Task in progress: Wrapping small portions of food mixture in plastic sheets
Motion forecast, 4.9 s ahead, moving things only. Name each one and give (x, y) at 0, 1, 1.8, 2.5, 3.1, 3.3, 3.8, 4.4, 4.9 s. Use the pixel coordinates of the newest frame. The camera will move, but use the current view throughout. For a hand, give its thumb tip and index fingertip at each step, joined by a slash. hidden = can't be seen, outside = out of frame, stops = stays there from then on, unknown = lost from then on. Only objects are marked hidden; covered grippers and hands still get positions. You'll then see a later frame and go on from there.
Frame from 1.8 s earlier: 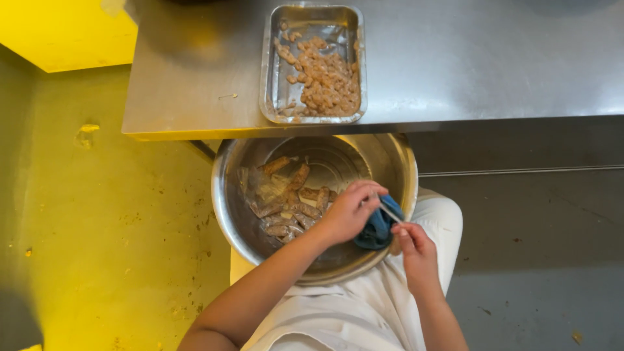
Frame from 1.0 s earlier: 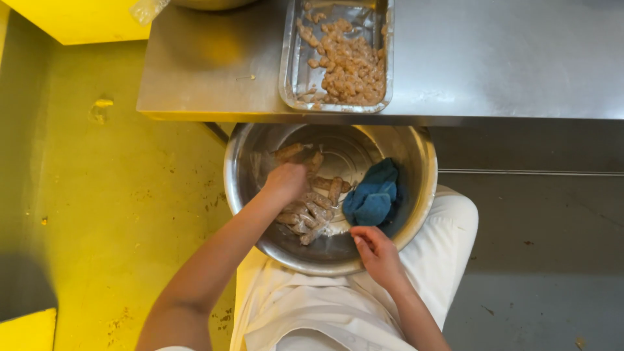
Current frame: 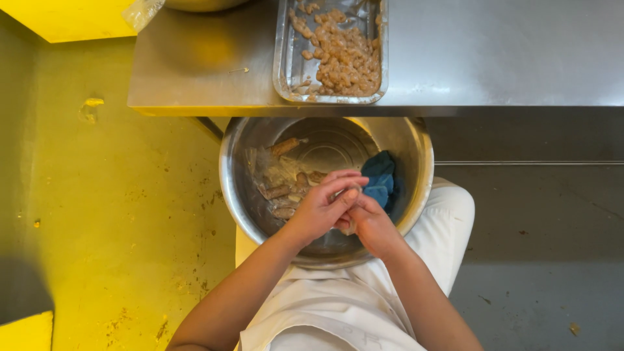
plastic-wrapped meat roll: (348, 220) (354, 235) (418, 231) (353, 203) (339, 218) (352, 203) (348, 205) (341, 210) (351, 217)
left hand: (355, 193)/(366, 182) (346, 217)/(360, 195) (284, 110)/(305, 73) (353, 215)/(357, 224) (245, 102)/(239, 75) (232, 109)/(239, 103) (340, 191)/(347, 189) (289, 133)/(307, 128) (320, 162)/(334, 163)
right hand: (344, 200)/(337, 205) (347, 206)/(334, 203) (419, 220)/(406, 224) (369, 195)/(367, 203) (360, 207)/(358, 207) (376, 195)/(375, 191) (364, 193)/(360, 192) (359, 203)/(356, 200) (369, 210)/(366, 209)

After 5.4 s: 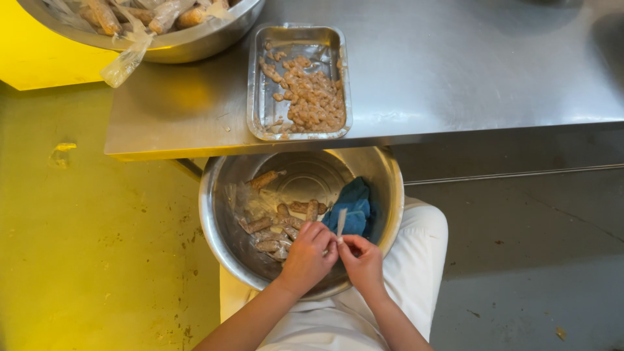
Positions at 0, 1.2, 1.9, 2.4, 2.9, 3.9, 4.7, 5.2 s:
blue cloth: (351, 209) (351, 208) (346, 234) (326, 221) stops
plastic-wrapped meat roll: (337, 250) (361, 252) (370, 248) hidden hidden hidden hidden hidden
plastic-wrapped meat roll: (257, 225) (257, 225) (257, 225) (257, 225) (259, 226) (322, 265) (324, 237) (330, 239)
left hand: (332, 241)/(332, 245) (336, 237)/(337, 228) (351, 215)/(348, 200) (280, 116)/(262, 61) (243, 225)/(245, 225) (267, 172)/(278, 169) (326, 219)/(337, 217) (254, 141)/(265, 133)
right hand: (340, 244)/(338, 241) (365, 232)/(358, 230) (369, 238)/(362, 237) (357, 246)/(350, 237) (343, 255)/(334, 253) (325, 245)/(319, 256) (339, 213)/(335, 211) (342, 223)/(334, 229)

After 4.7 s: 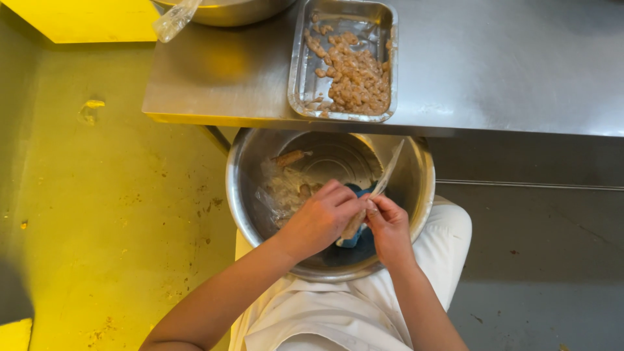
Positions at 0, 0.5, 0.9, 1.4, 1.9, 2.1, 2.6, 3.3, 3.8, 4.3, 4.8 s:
blue cloth: (355, 214) (355, 214) (355, 214) (355, 214) (355, 214) (355, 214) (355, 214) (355, 214) (355, 214) (372, 208) (385, 207)
plastic-wrapped meat roll: (353, 224) (354, 228) (353, 246) (399, 250) (340, 205) (348, 222) (360, 238) (349, 245) (362, 237) (383, 239) (389, 231)
left hand: (357, 206)/(368, 206) (291, 118)/(303, 111) (347, 232)/(346, 226) (312, 121)/(306, 84) (351, 216)/(357, 227) (343, 215)/(346, 220) (356, 232)/(359, 226) (348, 236)/(347, 232) (370, 226)/(370, 225) (357, 226)/(356, 219) (383, 181)/(383, 181)
right hand: (365, 202)/(361, 199) (367, 212)/(358, 218) (352, 233)/(349, 234) (397, 235)/(388, 241) (362, 197)/(358, 198) (359, 207)/(356, 209) (361, 228)/(361, 228) (353, 233)/(359, 225) (364, 232)/(359, 227) (389, 222)/(382, 218) (385, 217)/(379, 217)

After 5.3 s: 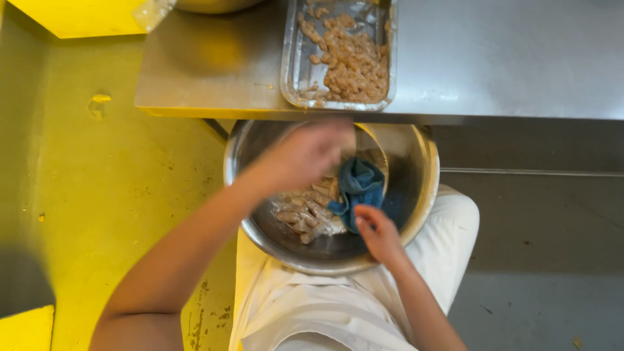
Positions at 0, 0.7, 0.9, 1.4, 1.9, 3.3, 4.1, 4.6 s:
large steel bowl of wrapped rolls: (210, 5) (210, 5) (210, 5) (210, 5) outside (93, 4) stops
plastic-wrapped meat roll: (287, 151) (282, 155) (322, 184) (329, 239) (391, 143) (312, 225) (303, 219) (349, 228)
left hand: (337, 156)/(346, 150) (283, 170)/(282, 175) (321, 187)/(316, 191) (333, 169)/(344, 186) outside (316, 174)/(325, 173) (262, 161)/(262, 149) (317, 204)/(316, 193)
right hand: (358, 220)/(356, 209) (344, 235)/(338, 228) (331, 208)/(331, 183) (342, 191)/(335, 196) (389, 95)/(388, 102) (316, 187)/(311, 200) (309, 198)/(300, 208) (349, 221)/(343, 224)

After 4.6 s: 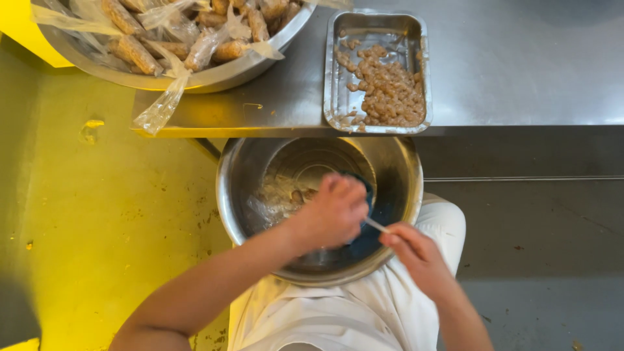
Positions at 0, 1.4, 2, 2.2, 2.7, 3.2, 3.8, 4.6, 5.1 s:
plastic-wrapped meat roll: (400, 246) (356, 223) (343, 249) (318, 252) (339, 210) (339, 213) (351, 217) (346, 234) (366, 239)
left hand: (358, 222)/(357, 211) (359, 226)/(357, 207) (330, 215)/(334, 226) (301, 172)/(303, 165) (269, 149)/(281, 147) (335, 206)/(334, 207) (311, 159)/(317, 149) (342, 234)/(343, 228) (362, 195)/(367, 192)
right hand: (389, 237)/(382, 240) (359, 209)/(356, 215) (347, 221)/(345, 225) (327, 235)/(324, 232) (356, 200)/(356, 201) (354, 198)/(352, 199) (356, 215)/(357, 210) (345, 230)/(351, 223) (371, 220)/(361, 221)

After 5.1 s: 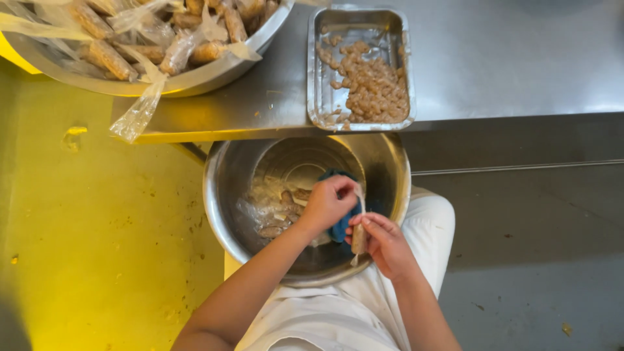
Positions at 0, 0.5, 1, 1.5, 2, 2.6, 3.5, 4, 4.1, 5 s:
blue cloth: (341, 208) (351, 220) (355, 217) (346, 192) stops
plastic-wrapped meat roll: (359, 238) (372, 230) (370, 239) (366, 225) hidden hidden hidden hidden hidden hidden
plastic-wrapped meat roll: hidden hidden hidden hidden hidden (311, 198) (343, 251) (346, 249) (347, 255) (358, 244)
left hand: (353, 193)/(358, 190) (355, 212)/(357, 206) (356, 216)/(358, 214) (372, 231)/(381, 209) (294, 191)/(302, 185) (309, 188)/(313, 188) (322, 205)/(315, 208) (326, 214)/(354, 196) (332, 222)/(342, 219) (351, 234)/(349, 227)
right hand: (363, 218)/(354, 220) (365, 224)/(359, 223) (362, 230)/(362, 241) (387, 219)/(382, 206) (342, 243)/(334, 237) (332, 219)/(325, 209) (334, 220)/(327, 224) (346, 223)/(340, 228) (344, 230)/(338, 234) (356, 235)/(352, 235)

